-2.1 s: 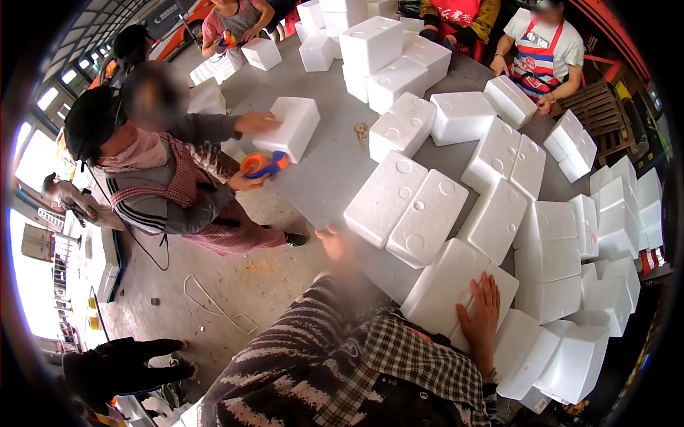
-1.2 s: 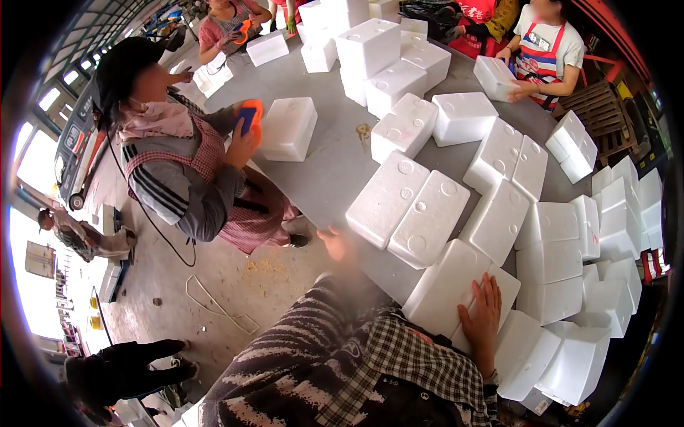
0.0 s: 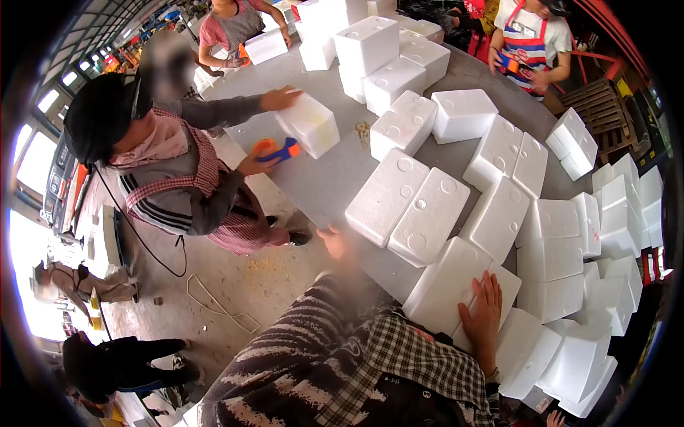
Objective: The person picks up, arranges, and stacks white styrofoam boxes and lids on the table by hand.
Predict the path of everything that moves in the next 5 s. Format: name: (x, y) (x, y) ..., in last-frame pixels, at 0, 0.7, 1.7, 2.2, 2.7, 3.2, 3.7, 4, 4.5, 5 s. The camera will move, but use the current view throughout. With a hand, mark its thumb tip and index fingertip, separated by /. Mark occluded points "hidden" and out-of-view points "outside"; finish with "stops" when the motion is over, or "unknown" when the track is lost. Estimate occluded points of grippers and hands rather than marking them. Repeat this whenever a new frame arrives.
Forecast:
pair of white styrofoam boxes: (407, 206) (407, 206) (407, 206) (407, 206) (407, 206) (407, 205) (409, 181) (411, 140) (416, 135) (416, 135)
left hand: (330, 224)/(317, 228) (329, 224)/(317, 228) (329, 225)/(317, 229) (333, 240)/(317, 235) (356, 232)/(358, 233) (363, 214)/(358, 215) (373, 185)/(367, 187) (391, 131)/(385, 141) (410, 241)/(403, 237) (436, 287)/(434, 284)

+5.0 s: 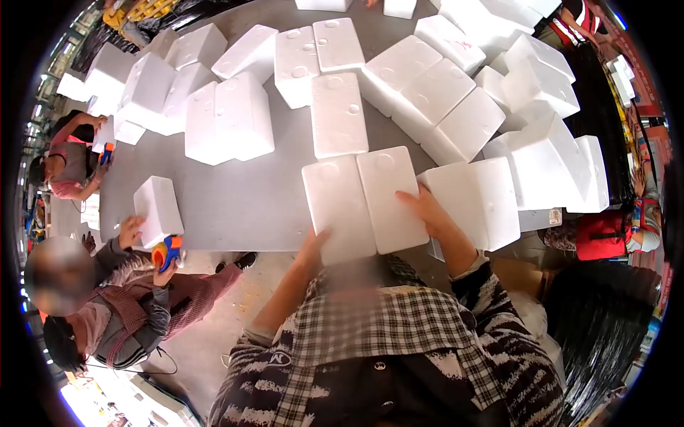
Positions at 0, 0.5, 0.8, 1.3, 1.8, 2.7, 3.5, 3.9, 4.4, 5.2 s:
pair of white styrofoam boxes: (364, 205) (357, 213) (284, 230) (244, 190) (263, 189) stops
pair of white styrofoam boxes: (476, 203) (476, 203) (476, 203) (476, 203) (477, 198) (424, 229) (362, 211) stops
white styrofoam box: (547, 165) (547, 165) (547, 165) (547, 165) (547, 165) (547, 165) (547, 165) (547, 165) (554, 159) (430, 190)
left hand: (327, 225)/(332, 219) (320, 240)/(318, 219) (247, 248)/(256, 237) (195, 208)/(208, 201) (339, 242)/(334, 225) (381, 245)/(377, 234) (350, 279)/(355, 272) (501, 228)/(494, 211) (558, 145)/(536, 133) (424, 166)/(404, 135)
right hand: (397, 197)/(401, 182) (387, 207)/(386, 210) (312, 227)/(314, 217) (273, 186)/(281, 185) (524, 208)/(522, 208) (468, 244)/(459, 228) (449, 227)/(440, 212) (584, 206)/(571, 195) (587, 178)/(573, 170) (461, 244)/(458, 228)

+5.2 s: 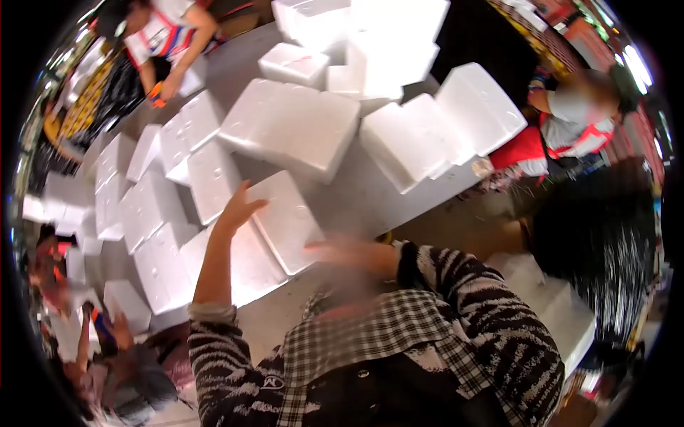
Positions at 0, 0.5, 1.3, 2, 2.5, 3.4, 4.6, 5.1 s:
white styrofoam box: (480, 108) (480, 108) (489, 115) (342, 207) (335, 215) (329, 209) stops
white styrofoam box: (398, 27) (398, 27) (398, 27) (398, 27) (398, 27) (378, 19) (375, 172) (363, 180)
left hand: (265, 202)/(247, 181) (309, 202)/(293, 168) (496, 143)/(461, 122) (346, 238)/(329, 220) (341, 243)/(337, 236) (418, 37)/(396, 42) (395, 202)/(364, 176) (363, 168)/(380, 164)
right hand: (324, 263)/(306, 250) (425, 189)/(413, 171) (522, 132)/(503, 123) (374, 213)/(352, 205) (359, 229)/(349, 205) (442, 3)/(425, 8) (442, 181)/(417, 156) (416, 188)/(400, 163)

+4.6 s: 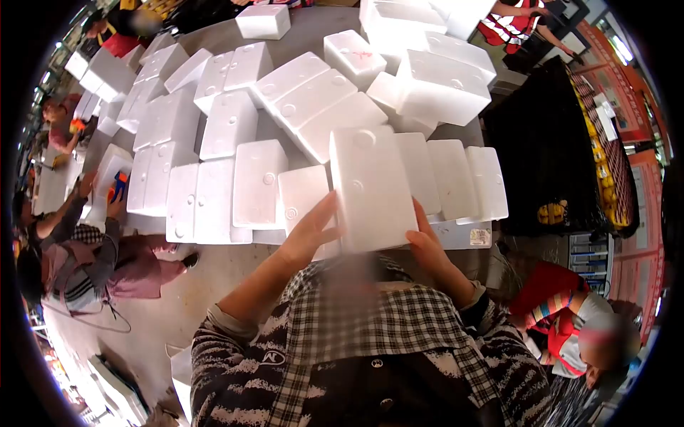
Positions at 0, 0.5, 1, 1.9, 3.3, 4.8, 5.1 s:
white styrofoam box: (372, 190) (363, 190) (357, 193) (339, 207) stops
white styrofoam box: (486, 184) (486, 184) (486, 184) (486, 184) (485, 131) (474, 129) (474, 129)
left hand: (348, 229)/(341, 189) (348, 181)/(369, 186) (358, 188)/(363, 189) (409, 110)/(396, 95) (472, 129)/(466, 124) (339, 250)/(335, 219) (204, 282)/(189, 265)
right hand: (409, 233)/(403, 196) (391, 225)/(392, 194) (395, 235)/(398, 203) (524, 121)/(513, 114) (510, 139)/(497, 140) (466, 148)/(473, 119) (286, 197)/(285, 160)

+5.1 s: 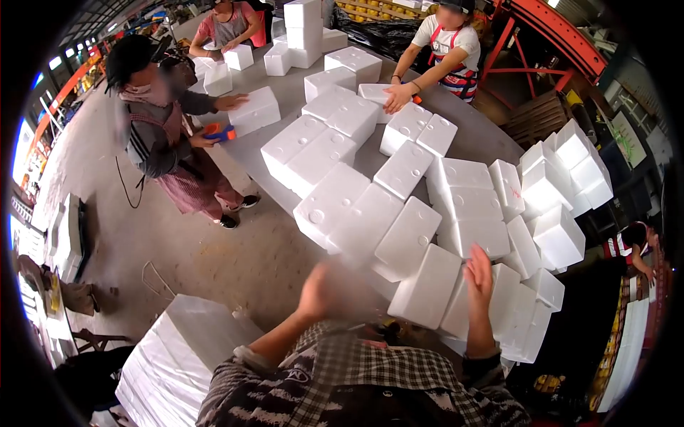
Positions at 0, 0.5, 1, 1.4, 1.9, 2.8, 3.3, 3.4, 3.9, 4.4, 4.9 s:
pair of white styrofoam boxes: (308, 153) (308, 153) (308, 150) (314, 144) (342, 114) stops
pair of white styrofoam boxes: (346, 212) (346, 212) (346, 212) (346, 212) (346, 212) (350, 213) (342, 211) (342, 212) (335, 212) (319, 212) (285, 138)
white styrofoam box: (406, 237) (406, 237) hidden hidden hidden (410, 240) (404, 237) (403, 237) (386, 252) (361, 255) (327, 157)
left hand: (338, 282)/(338, 260) (256, 189)/(253, 192) (267, 148)/(261, 155) (280, 139)/(277, 140) (315, 104)/(309, 107) (315, 182)/(328, 200) (308, 177)/(324, 197) (306, 177)/(321, 194) (314, 161)/(327, 179) (303, 173)/(311, 188) (262, 132)/(270, 138)
right hand: (466, 271)/(478, 248) (351, 148)/(362, 146) (330, 145)/(332, 157) (331, 140)/(335, 148) (360, 107)/(366, 113) (418, 213)/(444, 221) (408, 208)/(438, 215) (409, 208)/(438, 215) (416, 242)/(410, 251) (366, 250)/(366, 245) (347, 151)/(330, 148)

